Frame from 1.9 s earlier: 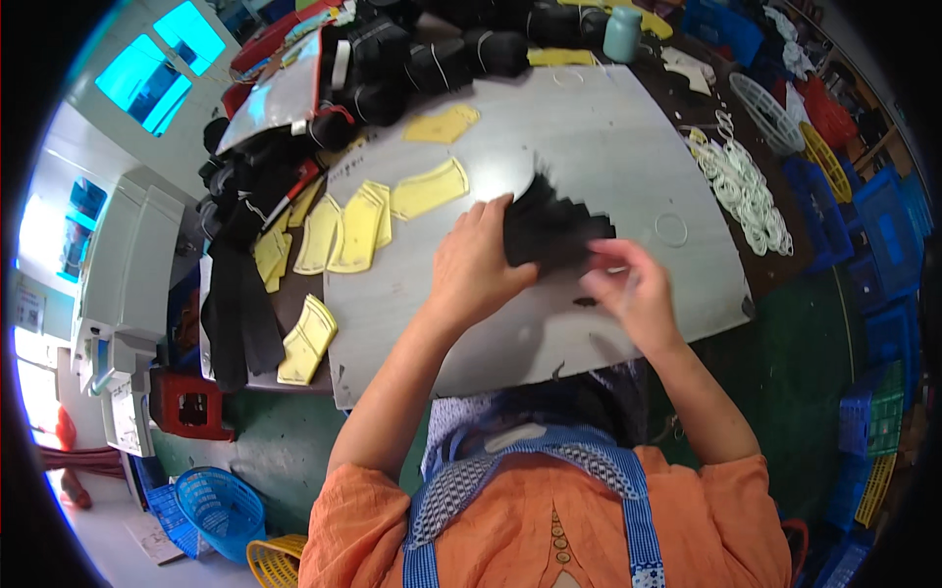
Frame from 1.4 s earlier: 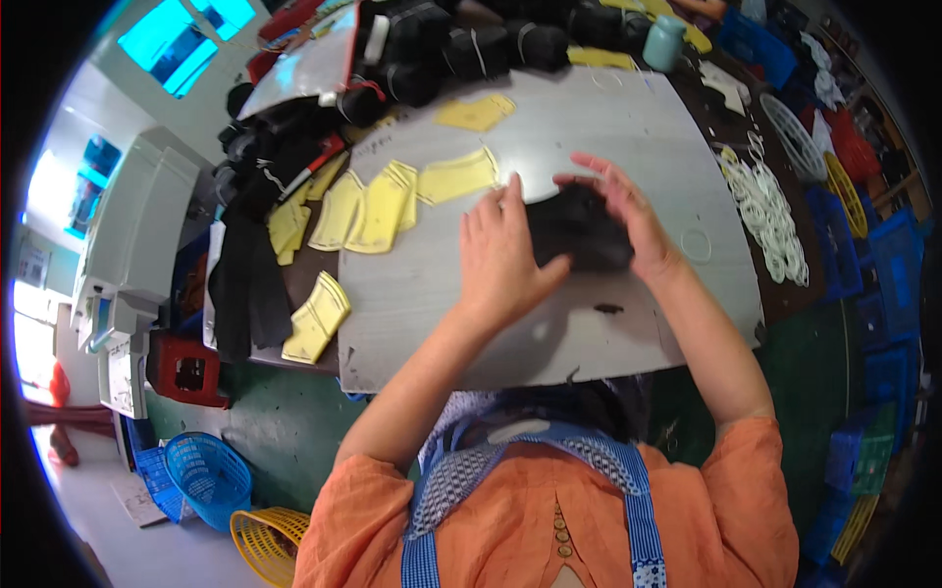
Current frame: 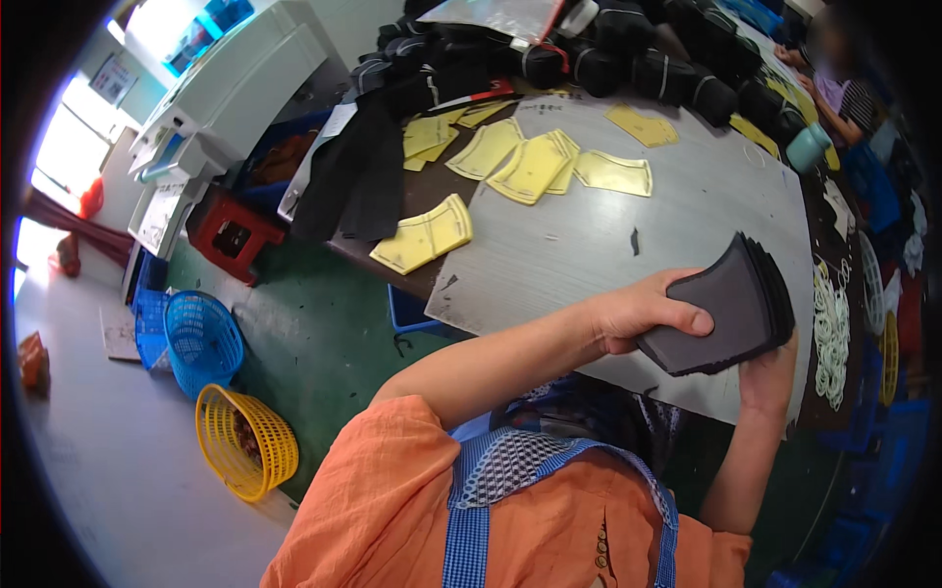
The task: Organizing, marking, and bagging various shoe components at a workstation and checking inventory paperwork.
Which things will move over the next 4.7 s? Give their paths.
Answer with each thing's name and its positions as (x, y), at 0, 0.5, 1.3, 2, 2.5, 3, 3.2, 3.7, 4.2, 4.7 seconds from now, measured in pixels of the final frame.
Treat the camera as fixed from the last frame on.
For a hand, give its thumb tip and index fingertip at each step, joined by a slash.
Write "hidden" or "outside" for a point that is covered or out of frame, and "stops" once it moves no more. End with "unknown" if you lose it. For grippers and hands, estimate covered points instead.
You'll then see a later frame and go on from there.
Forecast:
stack of black fabric pieces: (721, 309) (703, 253) (704, 305) (685, 303) (853, 382) (701, 574) (750, 564) outside hidden hidden
white rubber band: hidden (688, 276) (715, 308) (817, 386) (860, 429) (716, 584) (762, 575) outside hidden hidden
left hand: (710, 339)/(729, 298) (678, 299)/(698, 238) (702, 279)/(698, 280) (682, 263)/(680, 258) (748, 319)/(753, 308) (641, 266)/(664, 237) (701, 277)/(716, 260) (835, 451)/(836, 440) unknown
right hand: (750, 313)/(749, 280) (722, 387)/(706, 376) (808, 358)/(791, 324) (695, 330)/(718, 293) (823, 409)/(859, 403) (715, 571)/(692, 565) (763, 564)/(738, 559) outside unknown

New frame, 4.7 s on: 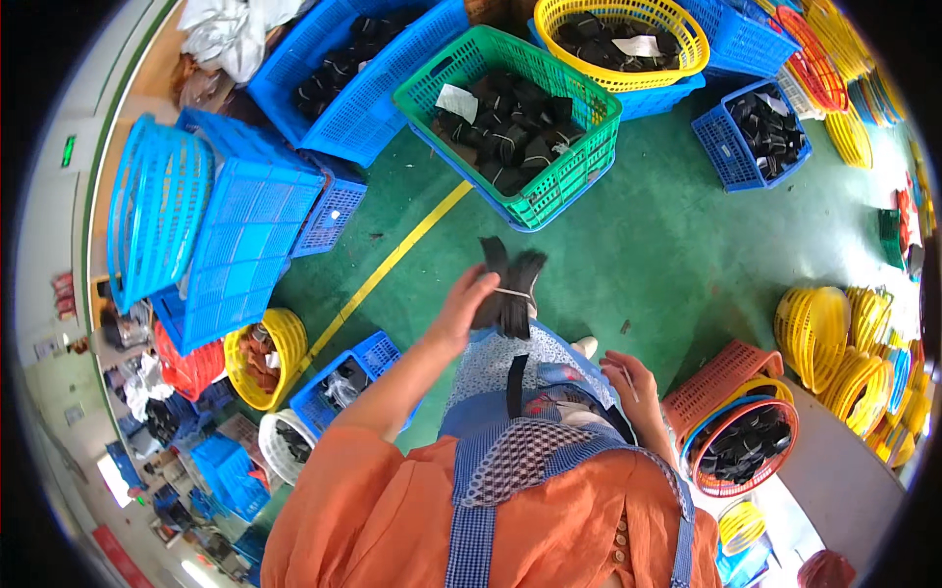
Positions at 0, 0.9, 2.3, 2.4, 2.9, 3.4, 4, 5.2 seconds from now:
left hand: (491, 277)/(497, 269) (482, 140)/(486, 132) (611, 564)/(608, 565) (605, 572)/(600, 573) outside outside outside outside
right hand: (608, 370)/(608, 354) (573, 412)/(575, 407) (516, 571)/(517, 569) (521, 586)/(520, 585) outside outside outside outside

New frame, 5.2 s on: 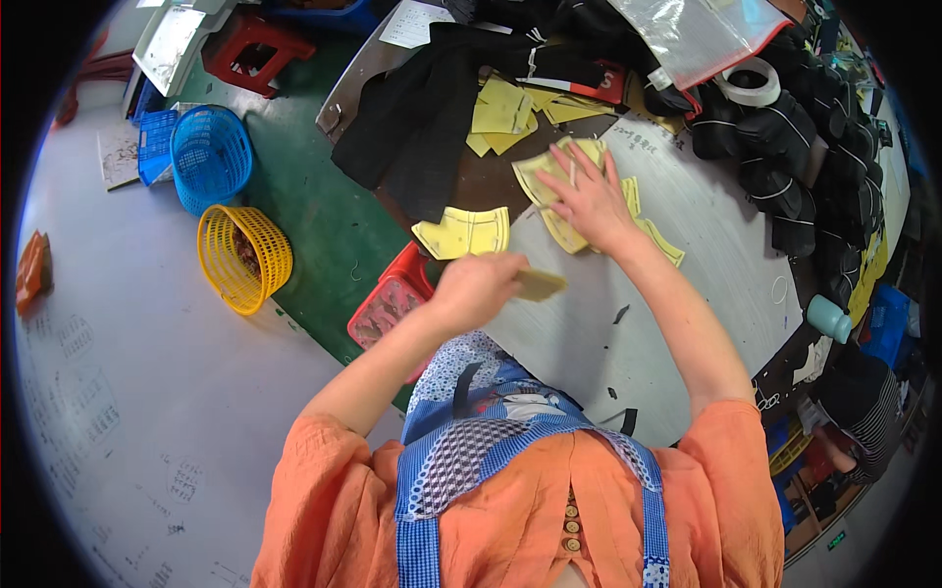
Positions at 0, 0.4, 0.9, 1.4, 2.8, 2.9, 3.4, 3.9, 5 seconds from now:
thin white marking pen: (573, 172) (534, 150) (510, 69) (517, 139) (599, 102) (610, 117) (546, 93) (548, 116) (641, 93)
single dark yellow template: (536, 282) (474, 151) (451, 130) (408, 88) (476, 142) (468, 140) (462, 134) (456, 127) hidden
small stack of dark yellow templates: (536, 284) (475, 156) (454, 139) (410, 98) (476, 150) (469, 148) (464, 141) (458, 134) (497, 174)
banded bundle of yellow templates: hidden hidden hidden (580, 91) (542, 88) (553, 87) (610, 204) stops
flat yellow shoe template: hidden hidden hidden hidden (496, 58) (496, 58) (496, 58) (490, 78) hidden
bundle of long black fabric strips: (419, 118) (419, 118) (407, 97) (370, 126) (370, 103) stops
curved pale yellow template: (548, 171) (586, 228) (586, 228) hidden hidden hidden hidden hidden hidden
left hand: (515, 290)/(519, 275) (454, 156)/(473, 130) (429, 147)/(434, 135) (380, 111)/(384, 96) (457, 173)/(463, 151) (464, 159)/(468, 141) unknown
right hand: (557, 206)/(542, 175) (519, 154)/(510, 131) (510, 68)/(508, 66) (492, 142)/(483, 91) (576, 109)/(592, 78) (578, 124)/(593, 99) (525, 103)/(539, 59) (542, 110)/(531, 87) (618, 112)/(622, 98)

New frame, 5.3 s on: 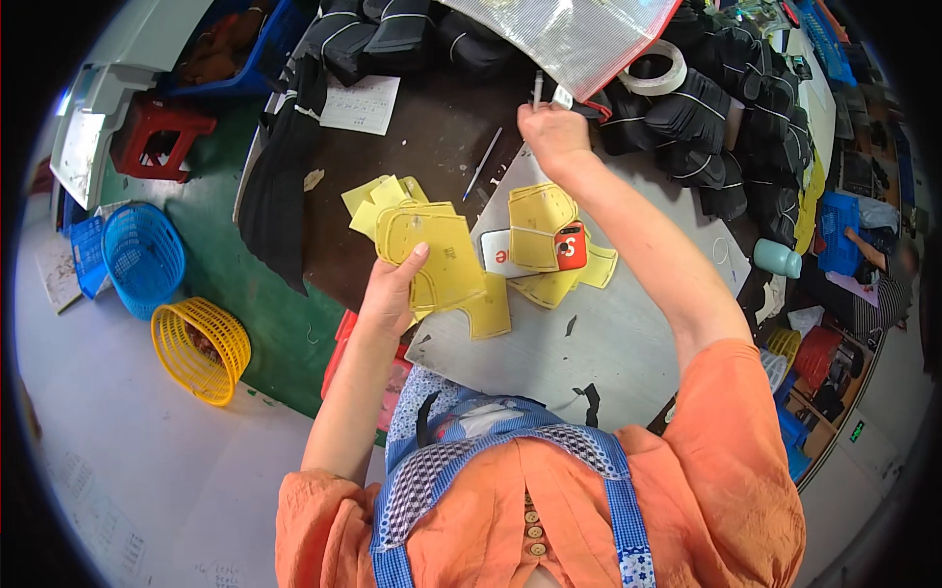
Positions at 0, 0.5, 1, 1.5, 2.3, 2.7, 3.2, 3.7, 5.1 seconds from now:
thin white marking pen: (537, 91) (622, 265) (533, 348) (520, 298) hidden hidden hidden hidden (702, 364)
small stack of dark yellow templates: (430, 256) (513, 312) (448, 358) (445, 326) (449, 355) (488, 281) (564, 372) (575, 392) (624, 390)
banded bundle of yellow templates: (540, 225) (540, 225) (540, 225) (540, 225) (539, 204) (603, 212) hidden hidden hidden
dark yellow shoe template: hidden (556, 210) (463, 331) hidden hidden hidden hidden hidden hidden
left hand: (422, 247)/(426, 231) (510, 303)/(521, 283) (437, 346)/(442, 328) (449, 326)/(443, 305) (461, 371)/(455, 333) (499, 285)/(505, 257) (533, 378)/(554, 342) (587, 389)/(577, 368) (610, 392)/(622, 357)
right hand: (534, 126)/(531, 122) (598, 244)/(603, 220) (506, 369)/(488, 366) (488, 303)/(500, 281) (490, 245)/(501, 199) (589, 217)/(581, 199) (612, 343)/(602, 314) (621, 368)/(616, 352) (672, 390)/(663, 371)

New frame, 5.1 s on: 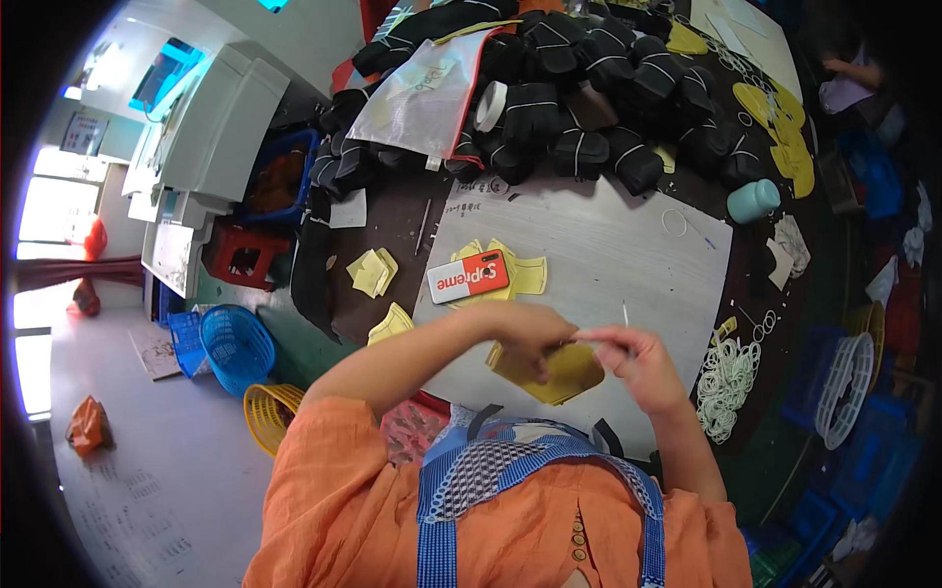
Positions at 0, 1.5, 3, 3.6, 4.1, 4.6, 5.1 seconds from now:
thin white marking pen: (626, 320) hidden hidden (891, 376) hidden hidden hidden
small stack of dark yellow templates: (552, 370) (612, 287) (780, 503) (880, 371) (872, 286) (866, 206) (814, 133)
clear mesh pouch with red zipper: (422, 96) (422, 96) (821, 473) (887, 376) (891, 290) (866, 199) (812, 139)
banded rounded yellow templates: hidden hidden hidden (749, 101) (749, 101) (749, 101) (720, 105)
left hand: (548, 379)/(564, 347) (504, 148)/(504, 142) (835, 418)/(833, 410) (881, 351)/(874, 354) (881, 275)/(878, 283) (863, 201)/(864, 214) (822, 146)/(824, 155)
right hand: (590, 354)/(580, 339) (629, 284)/(629, 277) (776, 510)/(788, 497) (879, 384)/(882, 372) (867, 295)/(867, 283) (806, 114)/(797, 113) (714, 93)/(702, 83)

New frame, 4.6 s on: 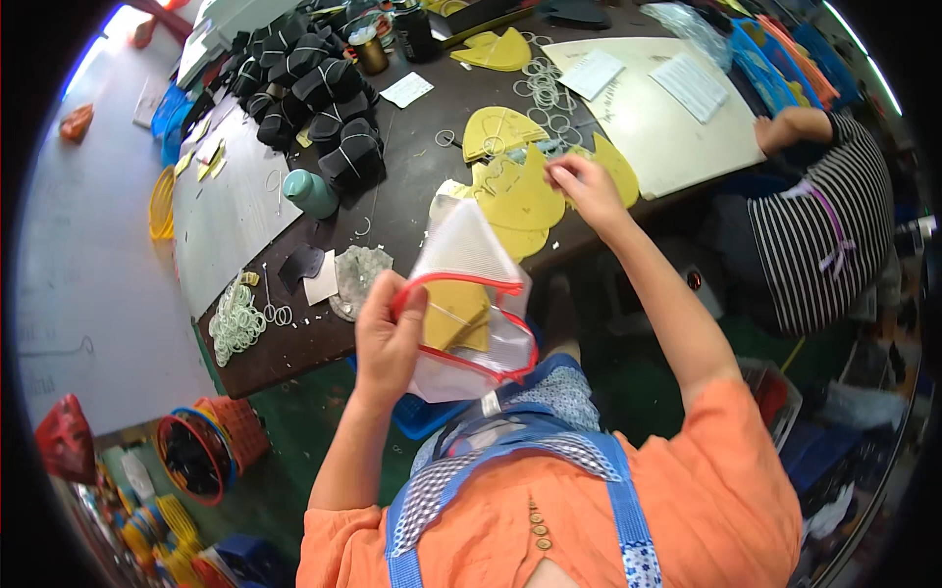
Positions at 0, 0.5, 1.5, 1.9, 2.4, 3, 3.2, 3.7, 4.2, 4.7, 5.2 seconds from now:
small stack of dark yellow templates: (456, 316) (456, 166) hidden hidden hidden hidden hidden hidden hidden hidden hidden
clear mesh pouch with red zipper: (465, 306) (454, 164) (543, 59) (591, 53) outside hidden hidden hidden hidden hidden hidden
banded rounded yellow templates: (500, 131) (478, 133) hidden hidden hidden hidden hidden hidden hidden hidden hidden
left hand: (421, 289)/(413, 309) (390, 166)/(396, 182) (485, 33)/(487, 41) (609, 98)/(593, 88) (526, 49)/(515, 41) (565, 134)/(560, 127) (589, 163)/(585, 152) (607, 294)/(614, 287) (601, 409)/(605, 402) (649, 463)/(650, 463) (672, 448)/(668, 450)
right hand: (549, 170)/(543, 167) (486, 121)/(495, 111) (567, 97)/(566, 85) (602, 70)/(579, 79) outside outside (625, 29)/(610, 35) (567, 213)/(565, 220) (585, 385)/(582, 389) (584, 493)/(578, 487) (578, 473)/(574, 469)

